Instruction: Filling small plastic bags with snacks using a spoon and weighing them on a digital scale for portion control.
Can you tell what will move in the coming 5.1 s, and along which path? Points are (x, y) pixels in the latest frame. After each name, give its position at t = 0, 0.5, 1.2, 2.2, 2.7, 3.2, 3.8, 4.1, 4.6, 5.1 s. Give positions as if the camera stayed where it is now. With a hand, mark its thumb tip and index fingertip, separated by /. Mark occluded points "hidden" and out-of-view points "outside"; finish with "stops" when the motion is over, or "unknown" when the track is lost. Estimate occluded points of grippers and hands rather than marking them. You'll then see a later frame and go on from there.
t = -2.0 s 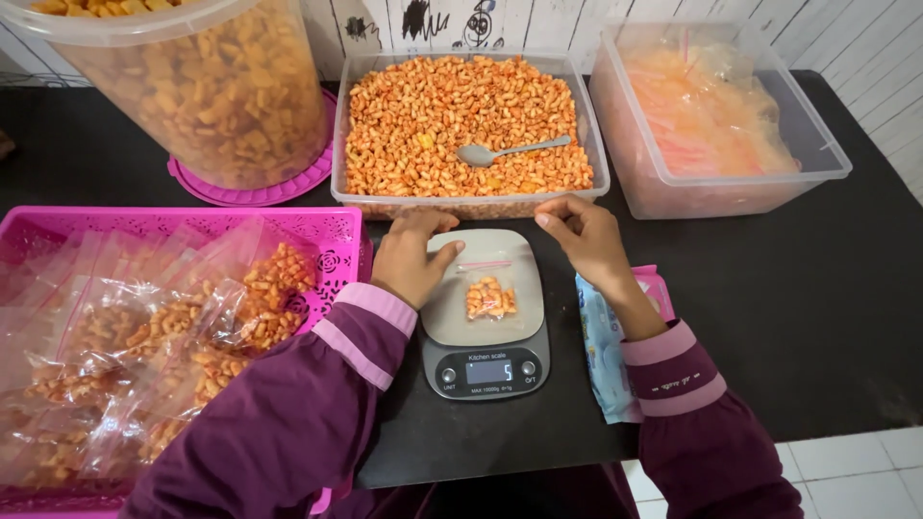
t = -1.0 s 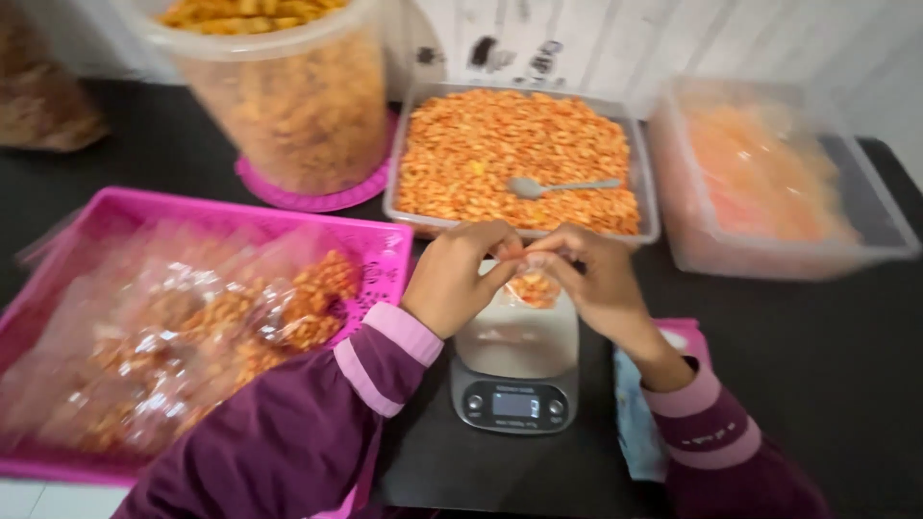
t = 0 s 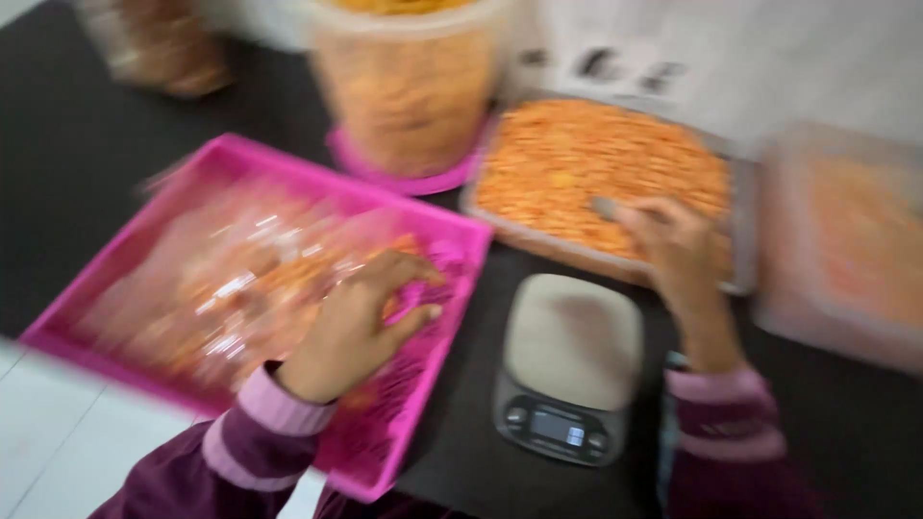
small clear zip bag: hidden hidden hidden (644, 171) (675, 144) (657, 177) (646, 182) (659, 178) (645, 178) (620, 165)
left hand: (438, 309)/(440, 282) (691, 264)/(702, 240) (832, 279)/(824, 266) (601, 172)/(601, 149) (688, 165)/(680, 154) (656, 175)/(644, 186) (646, 187)/(624, 197) (662, 223)/(686, 130) (653, 189)/(655, 173) (630, 185)/(636, 152)
right hand: (623, 211)/(622, 220) (882, 242)/(886, 229) outside (683, 173)/(681, 171) (656, 176)/(660, 181) (665, 174)/(677, 180) (663, 192)/(648, 173) (658, 196)/(657, 165) (673, 162)/(670, 156) (664, 227)/(664, 227)

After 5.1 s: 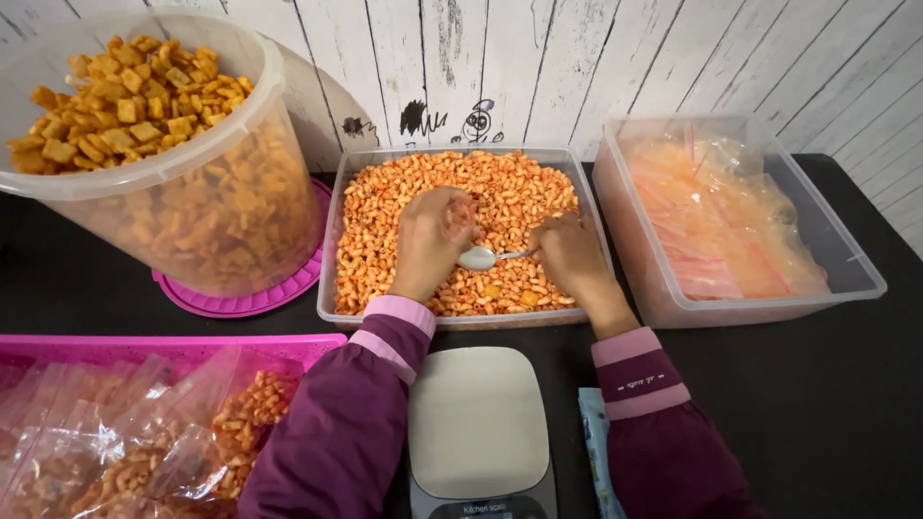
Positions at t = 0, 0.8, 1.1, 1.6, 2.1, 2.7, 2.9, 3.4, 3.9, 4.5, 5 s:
metal spoon: (505, 255) (525, 251) (541, 230) (498, 224) (527, 229) (536, 200) (517, 208) (521, 237) (514, 243) (505, 250) (505, 250)
small clear zip bag: (461, 221) (457, 225) (448, 219) (481, 236) (451, 216) (465, 229) (468, 231) (462, 233) (484, 283) (474, 431) (474, 435)
left hand: (479, 235)/(471, 205) (467, 235)/(464, 214) (451, 217)/(456, 208) (489, 244)/(490, 223) (468, 221)/(458, 193) (471, 230)/(472, 203) (476, 240)/(475, 206) (473, 206)/(485, 191) (503, 264)/(492, 223) (458, 396)/(466, 369) (444, 364)/(438, 337)
right hand: (534, 254)/(535, 252) (533, 208)/(531, 206) (583, 188)/(579, 186) (502, 210)/(504, 188) (561, 192)/(554, 188) (589, 176)/(589, 160) (545, 187)/(546, 169) (545, 215)/(552, 193) (495, 255)/(500, 240) (483, 399)/(486, 383) (545, 337)/(545, 329)

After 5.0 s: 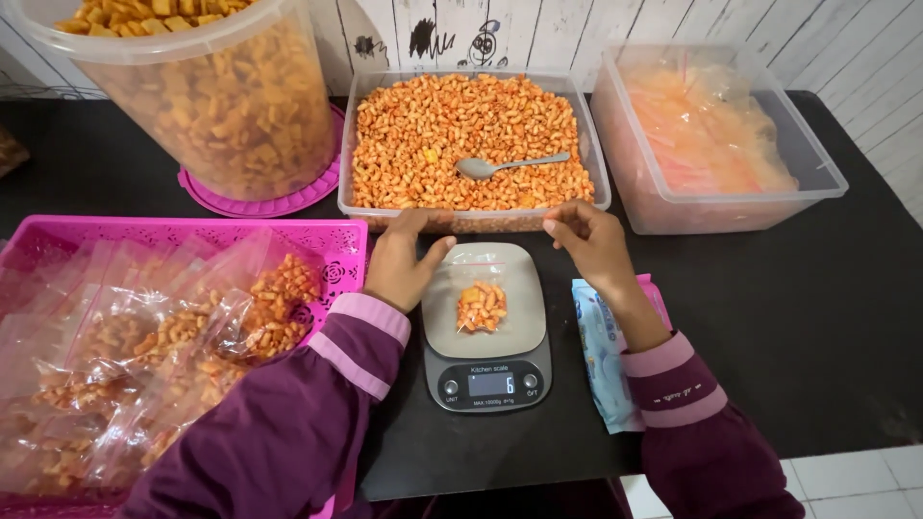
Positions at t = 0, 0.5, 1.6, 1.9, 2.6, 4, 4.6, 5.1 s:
small clear zip bag: (480, 301) (482, 295) (278, 284) hidden hidden hidden hidden hidden
small clear zip bag: hidden hidden hidden hidden hidden hidden (788, 88) (545, 97)
left hand: (455, 239)/(450, 217) (459, 268)/(459, 267) (273, 267)/(242, 216) (434, 208)/(424, 147) (549, 181)/(557, 159) (623, 125)/(631, 61) (670, 165)/(678, 164) (546, 119)/(519, 49)
right hand: (544, 223)/(544, 216) (492, 272)/(489, 241) (466, 144)/(464, 139) (558, 89)/(555, 88) (677, 138)/(667, 133) (756, 93)/(742, 85) (834, 92)/(841, 80) (571, 87)/(571, 75)

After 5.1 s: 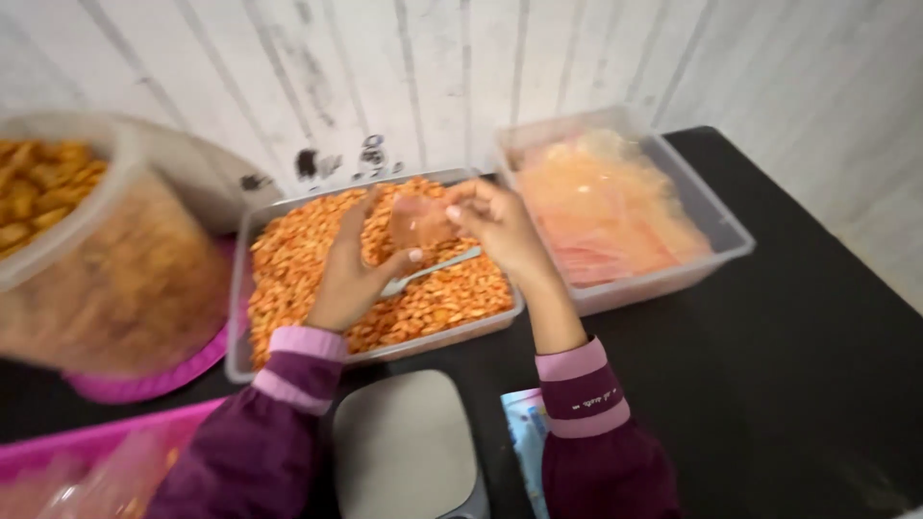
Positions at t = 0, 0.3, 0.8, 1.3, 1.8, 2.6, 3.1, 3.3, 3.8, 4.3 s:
metal spoon: (428, 270) (428, 270) (428, 270) (428, 270) (428, 270) (428, 270) (425, 271) (429, 276) (434, 250) (443, 230)
small clear zip bag: (423, 223) (382, 262) (379, 272) (378, 249) (377, 255) (386, 268) (355, 269) stops
left hand: (423, 254)/(380, 187) (393, 272)/(377, 241) (400, 284)/(385, 255) (338, 263)/(327, 238) (377, 263)/(388, 265) (413, 305)/(367, 226) (370, 266)/(354, 262) (365, 274)/(352, 267) (357, 272)/(348, 262) (363, 280)/(347, 262)
right hand: (446, 210)/(444, 196) (404, 243)/(399, 232) (383, 291)/(378, 275) (411, 254)/(410, 247) (382, 277)/(385, 275) (401, 273)/(370, 254) (435, 252)/(432, 249) (454, 269)/(454, 268) (438, 223)/(438, 232) (463, 203)/(466, 196)

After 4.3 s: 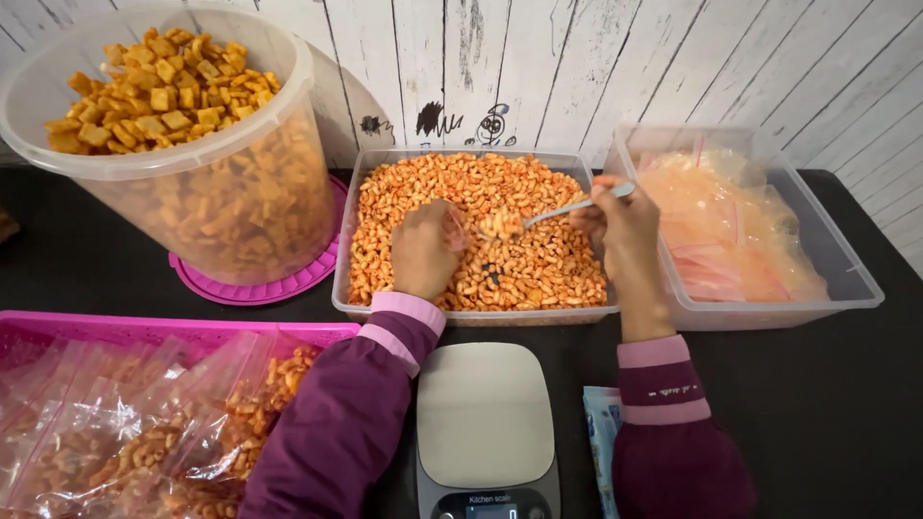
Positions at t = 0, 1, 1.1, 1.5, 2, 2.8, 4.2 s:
metal spoon: (555, 213) (542, 237) (551, 231) (521, 217) (545, 231) (521, 259) (521, 259)
small clear zip bag: (457, 231) (461, 234) (463, 235) (476, 240) (466, 243) (485, 405) (448, 433)
left hand: (464, 243)/(455, 222) (469, 242)/(459, 220) (465, 245)/(462, 220) (491, 259)/(482, 218) (462, 209)/(472, 201) (463, 378)/(471, 357) (449, 414)/(454, 413)
right hand: (596, 191)/(597, 184) (576, 205)/(575, 196) (586, 206)/(588, 198) (552, 189)/(554, 181) (591, 205)/(603, 182) (505, 372)/(501, 363) (456, 408)/(457, 400)

